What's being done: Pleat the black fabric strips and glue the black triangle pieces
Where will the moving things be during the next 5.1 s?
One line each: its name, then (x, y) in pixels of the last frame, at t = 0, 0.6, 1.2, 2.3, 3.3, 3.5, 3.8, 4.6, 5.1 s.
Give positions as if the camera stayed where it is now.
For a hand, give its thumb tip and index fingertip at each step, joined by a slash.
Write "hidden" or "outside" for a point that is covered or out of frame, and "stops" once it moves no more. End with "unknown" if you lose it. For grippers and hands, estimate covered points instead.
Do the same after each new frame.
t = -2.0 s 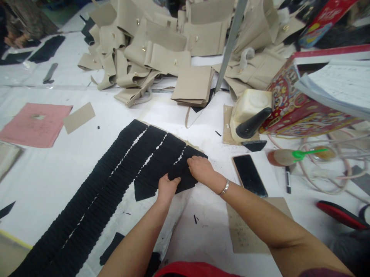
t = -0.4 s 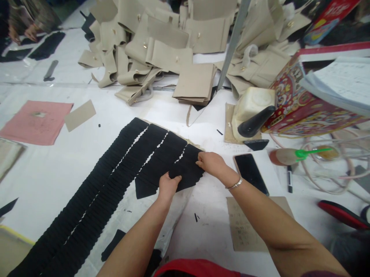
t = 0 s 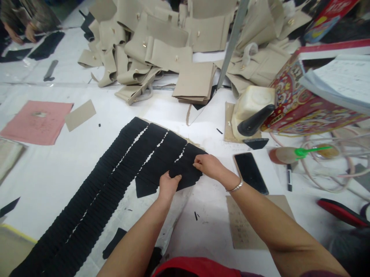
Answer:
stack of black fabric pieces: (184, 176) (183, 177) (182, 177) (181, 180) (179, 186) (180, 184) stops
left hand: (182, 175)/(180, 172) (181, 176)/(180, 172) (180, 177)/(179, 172) (178, 179)/(176, 177) (177, 185)/(174, 180) (177, 183)/(175, 178) stops
right hand: (196, 164)/(197, 166) (196, 167)/(198, 166) (192, 168)/(194, 167) (192, 168)/(194, 168) (182, 176)/(186, 175) (184, 175)/(185, 174) (185, 175)/(188, 176) (188, 168)/(190, 169) (186, 168)/(189, 169)

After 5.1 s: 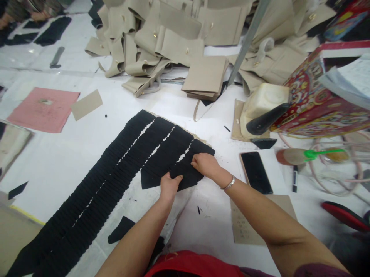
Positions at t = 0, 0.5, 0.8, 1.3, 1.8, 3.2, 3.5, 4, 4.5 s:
stack of black fabric pieces: (185, 176) (184, 177) (183, 178) (184, 178) (184, 178) (183, 179) (181, 179) (180, 187) (177, 182)
left hand: (183, 175)/(180, 171) (181, 177)/(180, 173) (180, 177)/(179, 174) (179, 177)/(178, 174) (180, 177)/(178, 173) (178, 179)/(177, 175) (178, 179)/(176, 176) (177, 187)/(176, 181) (175, 187)/(173, 181)
right hand: (193, 163)/(195, 164) (192, 163)/(195, 163) (192, 163)/(194, 163) (192, 163)/(194, 162) (191, 165)/(194, 165) (189, 167)/(193, 164) (188, 167)/(191, 164) (179, 181)/(185, 178) (183, 176)/(186, 179)

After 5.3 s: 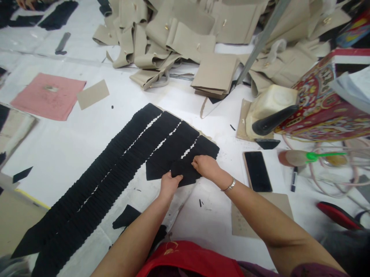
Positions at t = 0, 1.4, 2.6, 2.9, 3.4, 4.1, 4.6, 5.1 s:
stack of black fabric pieces: (185, 172) (183, 177) (184, 176) (183, 177) (181, 178) (179, 181) (179, 189) (177, 190)
left hand: (183, 175)/(181, 172) (179, 180)/(178, 177) (181, 179)/(180, 176) (180, 179)/(180, 176) (178, 181)/(176, 177) (179, 185)/(177, 181) (176, 193)/(177, 185) (173, 194)/(175, 187)
right hand: (193, 163)/(195, 165) (194, 165)/(195, 166) (192, 166)/(195, 166) (191, 167)/(194, 164) (191, 167)/(193, 164) (188, 180)/(190, 181) (184, 183)/(184, 181) (183, 190)/(184, 187)

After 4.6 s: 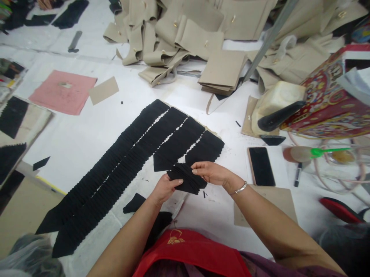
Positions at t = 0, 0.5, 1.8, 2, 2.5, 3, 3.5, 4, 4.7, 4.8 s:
stack of black fabric pieces: (187, 178) (185, 179) (186, 172) (186, 171) (187, 172) (186, 172) (186, 173) (164, 182) (150, 174) (152, 172)
left hand: (183, 181)/(184, 174) (181, 182)/(183, 177) (184, 176)/(183, 173) (185, 175)/(183, 172) (185, 174)/(183, 172) (183, 175)/(182, 172) (181, 177)/(181, 174) (161, 186)/(161, 181) (148, 177)/(148, 175) (149, 175)/(149, 173)
right hand: (192, 172)/(191, 171) (191, 177)/(191, 176) (194, 168)/(196, 171) (194, 168)/(197, 169) (196, 166)/(199, 167) (195, 166)/(199, 166) (200, 168)/(202, 166) (178, 171)/(179, 172) (159, 171)/(161, 173) (160, 168)/(162, 171)

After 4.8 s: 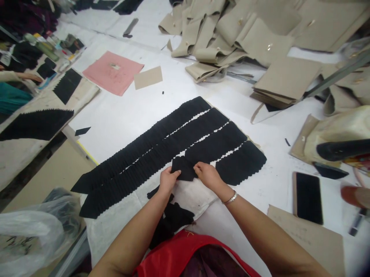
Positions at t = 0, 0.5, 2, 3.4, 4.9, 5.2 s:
right hand: (195, 168)/(195, 170) (197, 165)/(200, 167) (196, 164)/(198, 165) (192, 163)/(196, 162) (189, 164)/(193, 163) (189, 164)/(193, 164)

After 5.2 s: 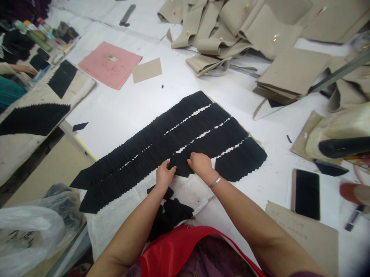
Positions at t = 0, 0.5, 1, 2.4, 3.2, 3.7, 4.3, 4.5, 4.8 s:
stack of black fabric pieces: (181, 165) (181, 167) (179, 167) (177, 168) (175, 169) (174, 169) stops
left hand: (175, 167)/(174, 163) (175, 168)/(173, 164) (174, 168)/(171, 165) (170, 169)/(168, 168) (170, 170)/(167, 168) (168, 172)/(165, 170) (167, 172)/(165, 171) stops
right hand: (189, 160)/(193, 160) (187, 160)/(191, 160) (186, 163)/(190, 163) (183, 165)/(187, 164) (179, 166)/(185, 165) (179, 166)/(185, 165) stops

